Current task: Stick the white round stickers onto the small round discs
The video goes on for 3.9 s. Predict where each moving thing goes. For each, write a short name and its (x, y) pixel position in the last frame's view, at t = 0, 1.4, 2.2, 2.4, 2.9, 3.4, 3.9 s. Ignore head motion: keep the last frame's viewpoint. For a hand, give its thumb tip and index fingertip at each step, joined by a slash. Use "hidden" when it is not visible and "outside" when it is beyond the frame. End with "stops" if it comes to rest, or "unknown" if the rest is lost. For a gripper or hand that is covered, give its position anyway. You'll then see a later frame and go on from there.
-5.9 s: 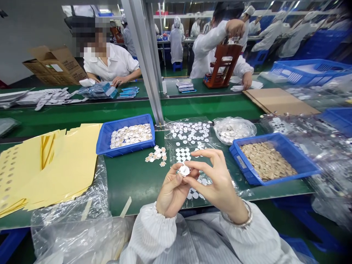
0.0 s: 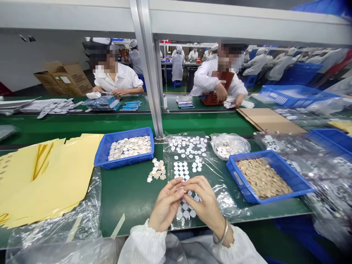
left hand: (184, 190)/(182, 179) (182, 185)/(181, 190) (184, 188)/(184, 181) (185, 188)/(184, 180) (188, 189)/(187, 181) (190, 191)/(189, 184) (180, 184)/(179, 178)
right hand: (185, 193)/(181, 191) (188, 184)/(186, 180) (188, 185)/(186, 186) (189, 185)/(187, 186) (190, 188)/(191, 190) (192, 187)/(192, 188) (208, 179)/(207, 181)

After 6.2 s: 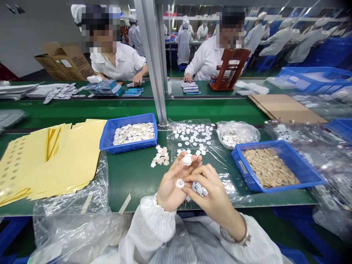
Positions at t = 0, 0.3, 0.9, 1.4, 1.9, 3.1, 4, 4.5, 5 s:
small round disc: (188, 159) (189, 161) (191, 168) (192, 172) (192, 172) (193, 172) (191, 174) stops
white round sticker: (180, 183) (179, 186) (200, 171) (194, 173) (193, 172) (193, 172) (191, 174) (190, 173) hidden
left hand: (185, 159)/(185, 153) (186, 160)/(186, 155) (189, 169)/(189, 162) (191, 175)/(192, 165) (191, 171)/(194, 160) (198, 176)/(198, 159) (192, 169)/(194, 159) (192, 170)/(193, 158) (197, 172)/(189, 156)
right hand: (185, 185)/(184, 182) (183, 187)/(180, 181) (200, 174)/(202, 170) (196, 176)/(195, 170) (193, 176)/(195, 170) (196, 175)/(194, 170) (195, 178)/(191, 172) (192, 177)/(188, 169) (193, 178)/(189, 174)

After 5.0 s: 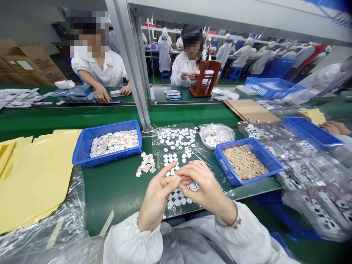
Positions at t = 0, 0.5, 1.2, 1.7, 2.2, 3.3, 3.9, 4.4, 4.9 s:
small round disc: hidden hidden (147, 168) (159, 172) (170, 177) (171, 176) (173, 176) stops
left hand: (182, 176)/(174, 161) (163, 173)/(166, 171) (149, 169)/(149, 167) (159, 176)/(160, 171) (169, 178)/(173, 174) (171, 178)/(175, 174) (172, 180)/(177, 173) stops
right hand: (179, 182)/(175, 178) (213, 150)/(214, 144) (197, 167)/(195, 167) (174, 175)/(173, 168) (171, 174)/(172, 180) (176, 176)/(174, 178) (178, 176)/(176, 178) (177, 178)/(177, 180) (180, 175)/(179, 177)

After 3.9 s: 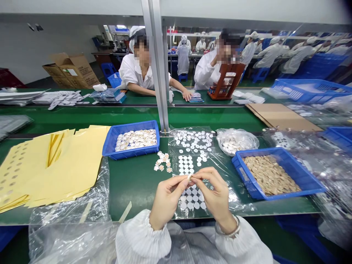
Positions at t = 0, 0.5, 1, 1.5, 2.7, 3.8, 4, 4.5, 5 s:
small round disc: (190, 177) (190, 176) (192, 177) (192, 178) (193, 179) (195, 180) (194, 181) (195, 181) (182, 174)
left hand: (190, 180)/(194, 174) (191, 179)/(195, 173) (191, 181)/(196, 173) (192, 182)/(196, 176) (192, 182)/(197, 180) (196, 182)/(200, 180) (196, 180)/(198, 182) (196, 182)/(198, 175) (181, 175)/(184, 168)
right hand: (195, 178)/(193, 179) (194, 179)/(194, 181) (197, 177)/(197, 178) (196, 179)/(196, 183) (198, 178)/(199, 181) (201, 177)/(202, 182) (200, 179)/(202, 184) (201, 179)/(200, 182) (268, 167)/(266, 166)

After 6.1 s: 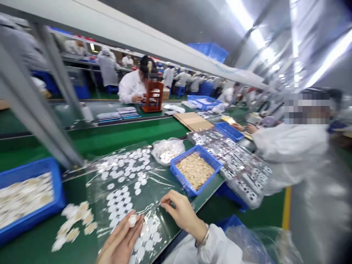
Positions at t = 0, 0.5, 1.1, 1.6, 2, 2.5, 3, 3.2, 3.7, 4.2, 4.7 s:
small round disc: (133, 220) (139, 188) (144, 187) stops
left hand: (132, 224)/(129, 209) (139, 190)/(139, 178) (139, 188)/(143, 179) (138, 188)/(144, 179) (138, 188)/(144, 179) (139, 189)/(143, 179) (139, 189)/(144, 180) (139, 189)/(144, 180) (139, 190)/(143, 179) (139, 191)/(142, 179) (140, 192)/(144, 181)
right hand: (161, 204)/(160, 205) (175, 194)/(171, 195) (174, 193)/(171, 192) (185, 174)/(181, 172) (173, 191)/(171, 191) (154, 216)/(153, 208) (156, 214)/(153, 210) (157, 214)/(153, 209) (158, 214)/(153, 210) (158, 214)/(154, 211) (155, 218)/(152, 217)

